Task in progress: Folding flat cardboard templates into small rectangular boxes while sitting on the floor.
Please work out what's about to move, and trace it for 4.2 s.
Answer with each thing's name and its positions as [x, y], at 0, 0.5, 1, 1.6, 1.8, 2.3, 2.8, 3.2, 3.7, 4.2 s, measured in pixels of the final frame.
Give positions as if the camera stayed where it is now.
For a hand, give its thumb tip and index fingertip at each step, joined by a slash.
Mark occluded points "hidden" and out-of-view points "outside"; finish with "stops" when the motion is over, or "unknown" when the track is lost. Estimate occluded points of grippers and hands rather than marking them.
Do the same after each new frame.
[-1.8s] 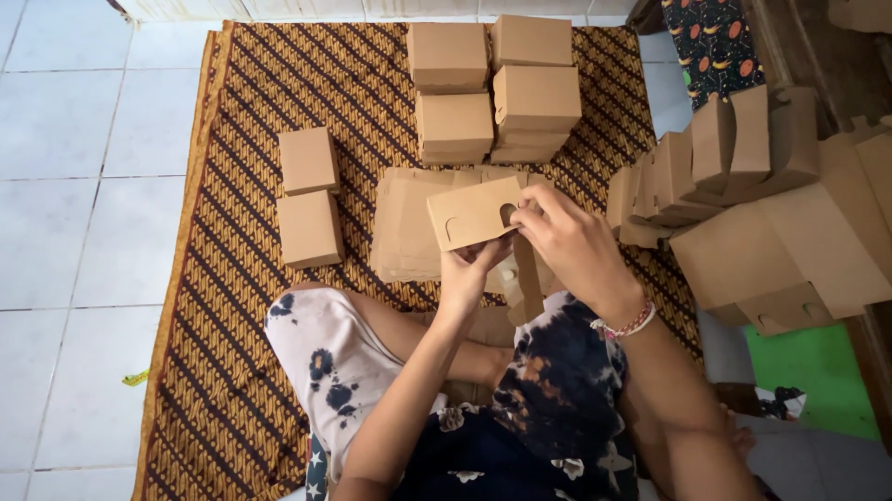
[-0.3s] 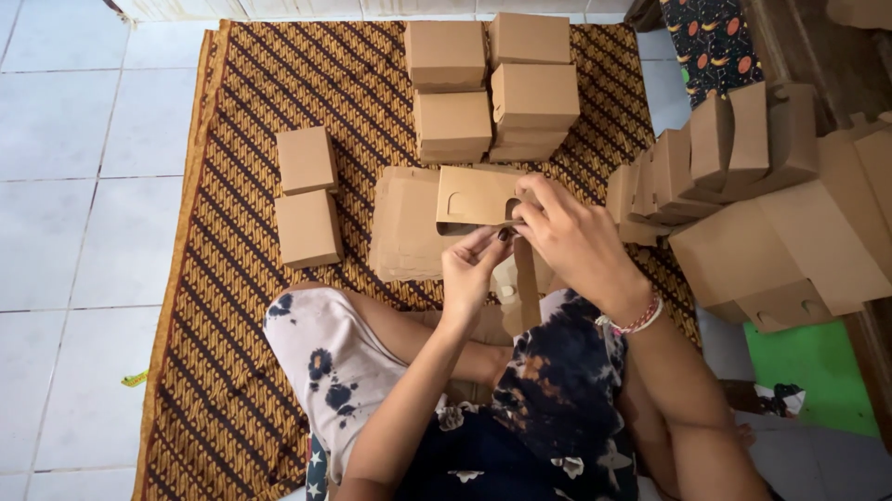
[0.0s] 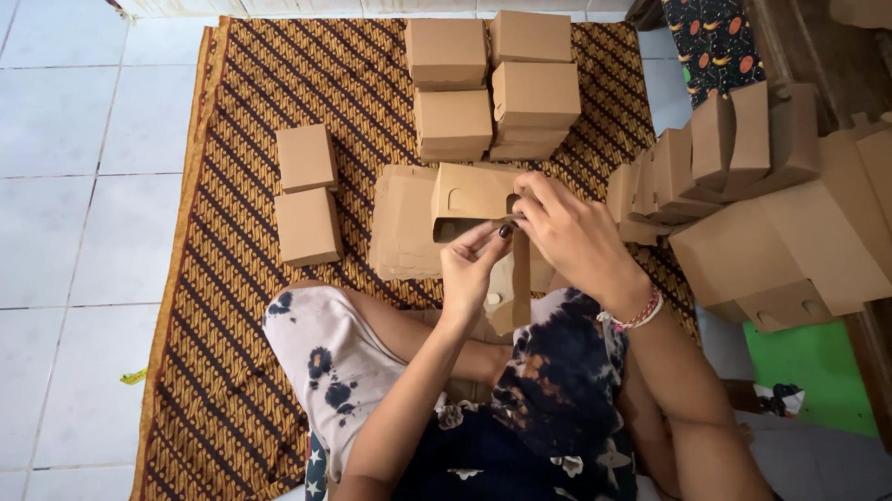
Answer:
partly folded brown cardboard box: [484, 206] [481, 195] [476, 183] [479, 181] [478, 180] [480, 181] [478, 180] [483, 183] [480, 179] [477, 177]
left hand: [508, 234]/[505, 221] [503, 225]/[499, 212] [505, 214]/[502, 201] [504, 215]/[496, 203] [504, 213]/[498, 202] [505, 211]/[498, 198] stops
right hand: [523, 214]/[534, 212] [520, 207]/[528, 203] [519, 197]/[526, 192] [522, 197]/[527, 198] [521, 194]/[524, 195] [522, 190]/[526, 191] [522, 190]/[525, 193] [522, 194]/[529, 194] [521, 188]/[530, 186] [519, 189]/[524, 187]

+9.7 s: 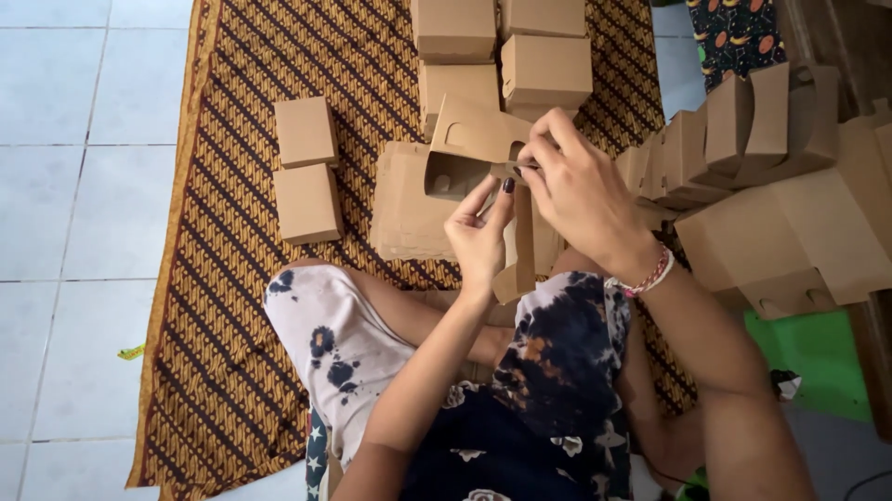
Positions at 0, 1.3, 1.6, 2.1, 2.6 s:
right hand: [525, 165]/[531, 166] [519, 157]/[523, 161] [523, 162]/[528, 156] [525, 161]/[531, 148] [526, 160]/[531, 145]

